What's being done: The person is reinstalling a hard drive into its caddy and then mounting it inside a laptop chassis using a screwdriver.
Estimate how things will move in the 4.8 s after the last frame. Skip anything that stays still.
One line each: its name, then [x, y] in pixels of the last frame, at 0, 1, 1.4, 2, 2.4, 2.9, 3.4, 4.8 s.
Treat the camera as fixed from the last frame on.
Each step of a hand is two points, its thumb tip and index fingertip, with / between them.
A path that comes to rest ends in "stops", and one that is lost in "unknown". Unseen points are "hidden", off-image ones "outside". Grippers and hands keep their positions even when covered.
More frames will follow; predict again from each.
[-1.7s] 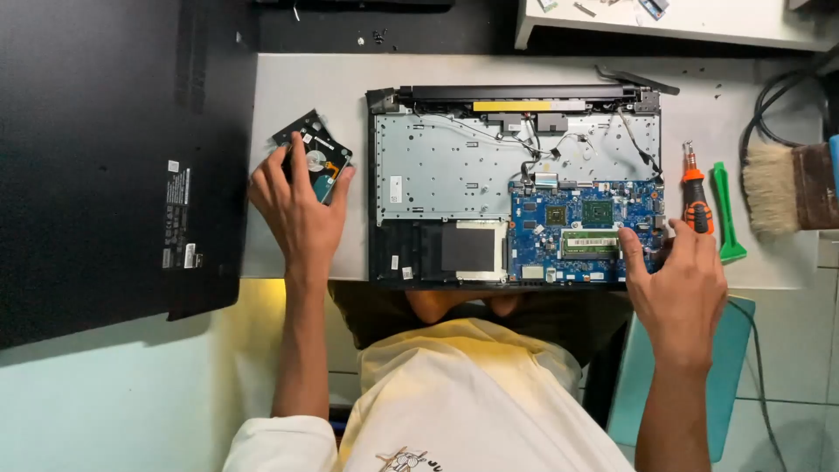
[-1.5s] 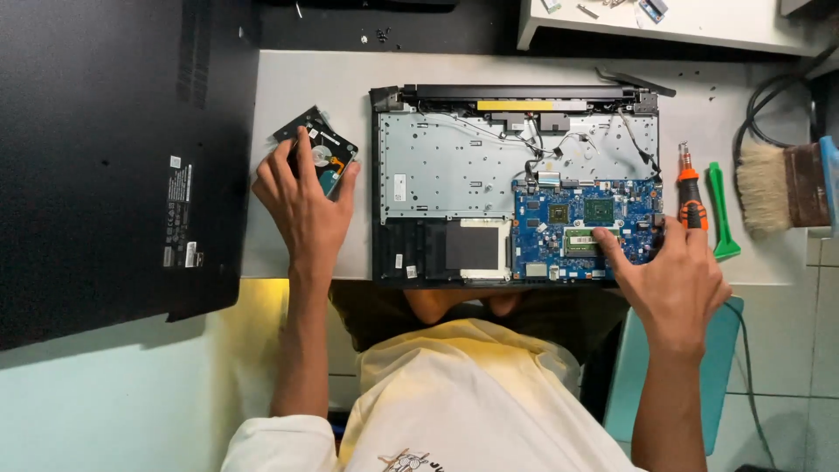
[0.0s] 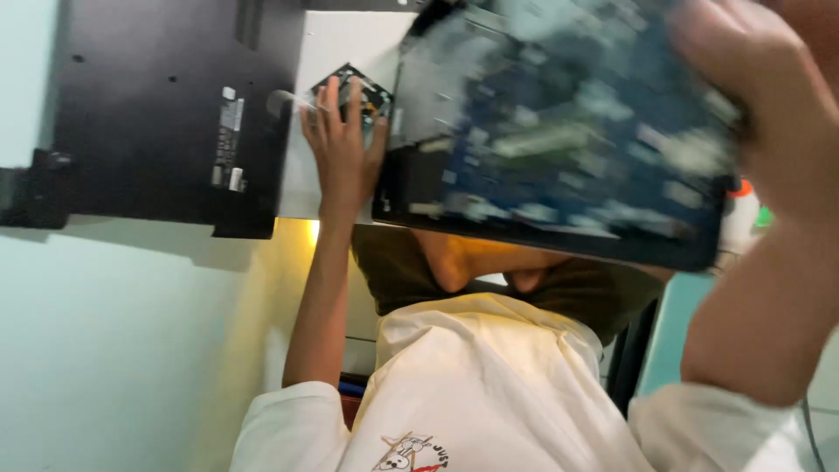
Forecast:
laptop hard drive: [357, 102] [367, 107] [365, 101] [377, 108] [448, 102] [457, 106] [455, 113] [440, 116]
orange and black screwdriver: [743, 199] [743, 199] [743, 199] [743, 199] [743, 199] [743, 199] [743, 199] [779, 134]
open laptop chassis: [551, 125] [552, 144] [552, 144] [552, 144] [552, 144] [559, 147] [553, 150] [553, 150]
left hand: [380, 118]/[357, 80] [389, 118]/[360, 81] [385, 112]/[356, 78] [397, 119]/[372, 85] [466, 122]/[453, 75] [477, 125]/[465, 81] [481, 128]/[467, 84] [724, 98]/[752, 59]
right hand: [726, 64]/[747, 61] [537, 133]/[587, 117] [346, 52]/[344, 42] [479, 99]/[477, 93] [724, 143]/[727, 144] [700, 134]/[707, 134] outside [755, 145]/[775, 134]

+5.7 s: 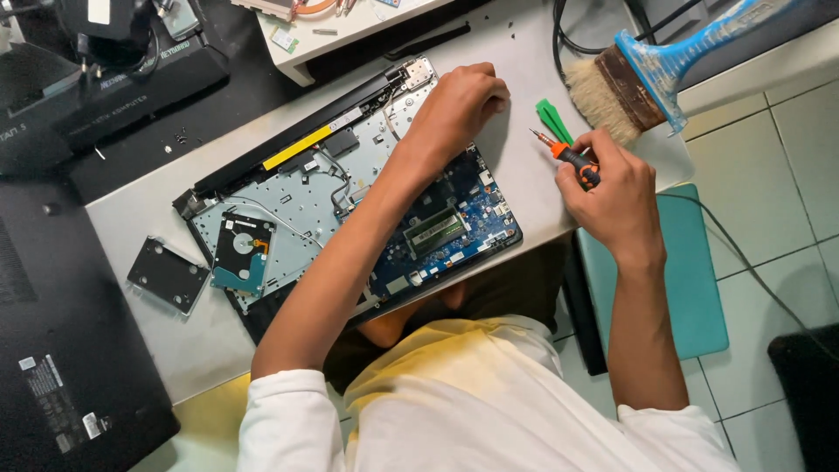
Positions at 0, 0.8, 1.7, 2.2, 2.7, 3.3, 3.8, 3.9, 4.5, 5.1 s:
orange and black screwdriver: [569, 156] [555, 142] [468, 252] [401, 276] [377, 276] [357, 277] [338, 291] [341, 292] [351, 287] [342, 262]
left hand: [493, 101]/[495, 118] [408, 155]/[421, 141] [384, 253]/[397, 236] [354, 264]/[357, 247] [347, 270]/[356, 255] [325, 274]/[335, 258] [310, 284]/[324, 267] [314, 283]/[327, 267] [331, 268]/[340, 248] [195, 287]/[170, 280]
right hand: [570, 165]/[578, 151] [549, 144]/[555, 131] [482, 239]/[480, 220] [427, 261]/[422, 240] [411, 265]/[409, 244] [398, 265]/[388, 245] [381, 276]/[376, 255] [382, 276]/[377, 255] [395, 269]/[380, 249] [388, 255]/[386, 231]

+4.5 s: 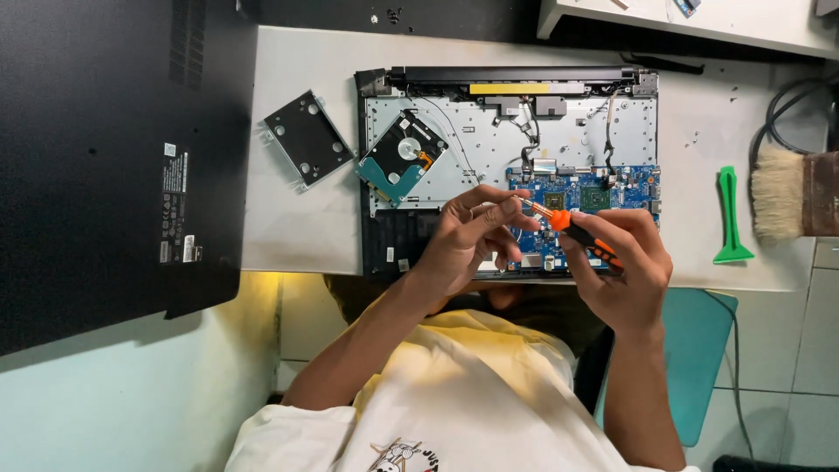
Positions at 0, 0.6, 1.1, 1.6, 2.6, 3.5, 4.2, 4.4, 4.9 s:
laptop hard drive: [401, 156] [401, 156] [401, 156] [401, 156] [420, 178] [422, 218] [442, 243] [428, 244] [422, 229]
black metal drive caddy: [308, 138] [308, 138] [298, 136] [471, 216] [588, 178] stops
orange and black screwdriver: [575, 229] [556, 203] [556, 202] [587, 214] [677, 220] stops
left hand: [510, 206]/[525, 193] [362, 159]/[343, 139] [329, 163]/[279, 119] [416, 195]/[446, 178] [439, 199]/[409, 156] [408, 229]/[436, 178] [460, 262]/[468, 207] [455, 234]/[427, 206] [422, 210]/[396, 189]
right hand: [569, 236]/[579, 211] [560, 221]/[564, 199] [542, 213]/[550, 196] [523, 226]/[559, 226] [635, 196]/[654, 224] [633, 194]/[654, 222] [633, 197]/[651, 224] [633, 197]/[650, 226] [633, 189]/[645, 223]

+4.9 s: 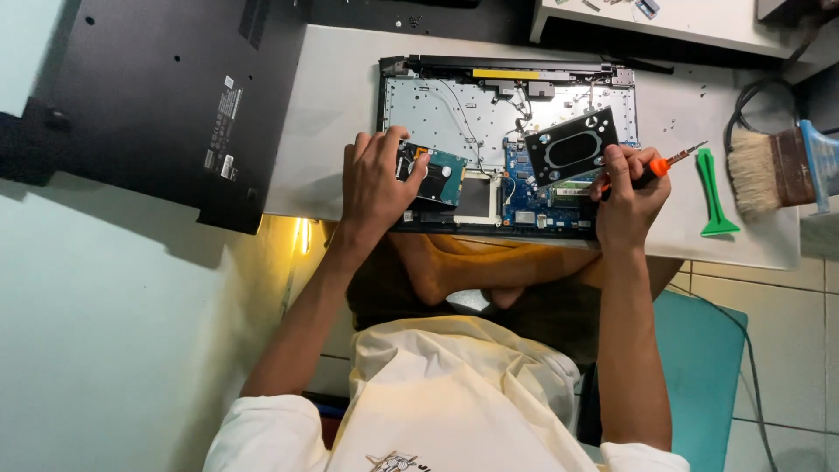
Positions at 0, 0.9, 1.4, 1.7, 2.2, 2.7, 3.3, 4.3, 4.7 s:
laptop hard drive: [426, 177] [449, 195] [458, 198] stops
left hand: [426, 158]/[406, 138] [458, 224]/[453, 166] [462, 227]/[461, 178] [464, 227]/[461, 177] [466, 220]/[465, 173] [465, 218]/[468, 174] [479, 220]/[474, 181] [450, 163]/[452, 141] [472, 220]/[477, 173]

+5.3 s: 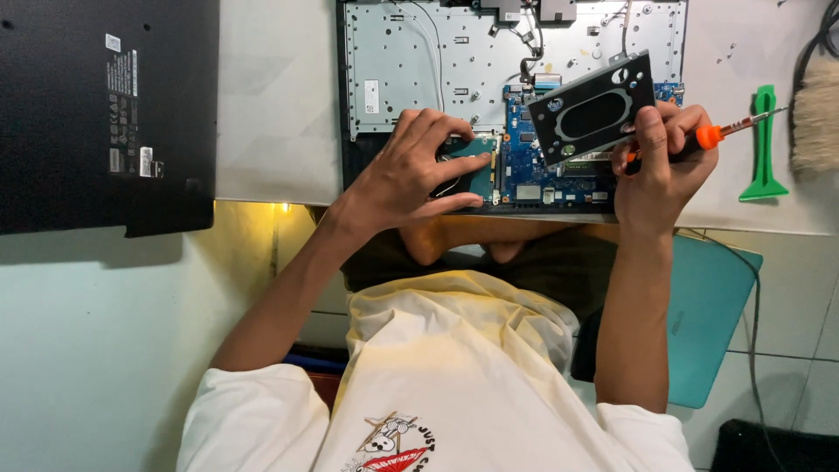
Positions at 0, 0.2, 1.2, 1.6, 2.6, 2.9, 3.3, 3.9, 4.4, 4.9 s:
left hand: [479, 200]/[487, 157] [482, 199]/[483, 163] [465, 189]/[463, 150] [441, 150]/[468, 158] [474, 195]/[490, 162] [479, 193]/[497, 151] [437, 203]/[427, 153] [449, 236]/[442, 179] [467, 195]/[465, 140] [443, 214]/[466, 168]

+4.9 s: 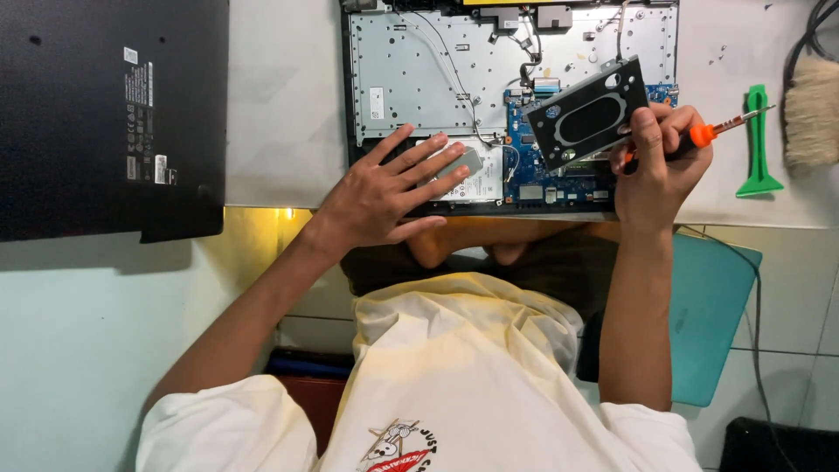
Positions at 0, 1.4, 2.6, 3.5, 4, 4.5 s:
laptop hard drive: [459, 170] [466, 150] [459, 171] [456, 171] [472, 207] hidden
black metal drive caddy: [587, 115] [589, 121] [586, 107] [580, 106] [485, 163] [462, 172]
orange and black screwdriver: [695, 138] [695, 141] [691, 137] [685, 137] [589, 172] [638, 145]
left hand: [448, 216]/[471, 170] [476, 165]/[486, 127] [472, 192]/[485, 139] [482, 188]/[498, 146] [484, 211]/[467, 120] [463, 212]/[464, 144]
right hand: [644, 113]/[663, 149] [649, 110]/[660, 153] [644, 111]/[659, 150] [635, 113]/[657, 150] [535, 168]/[568, 193] [597, 126]/[614, 156]

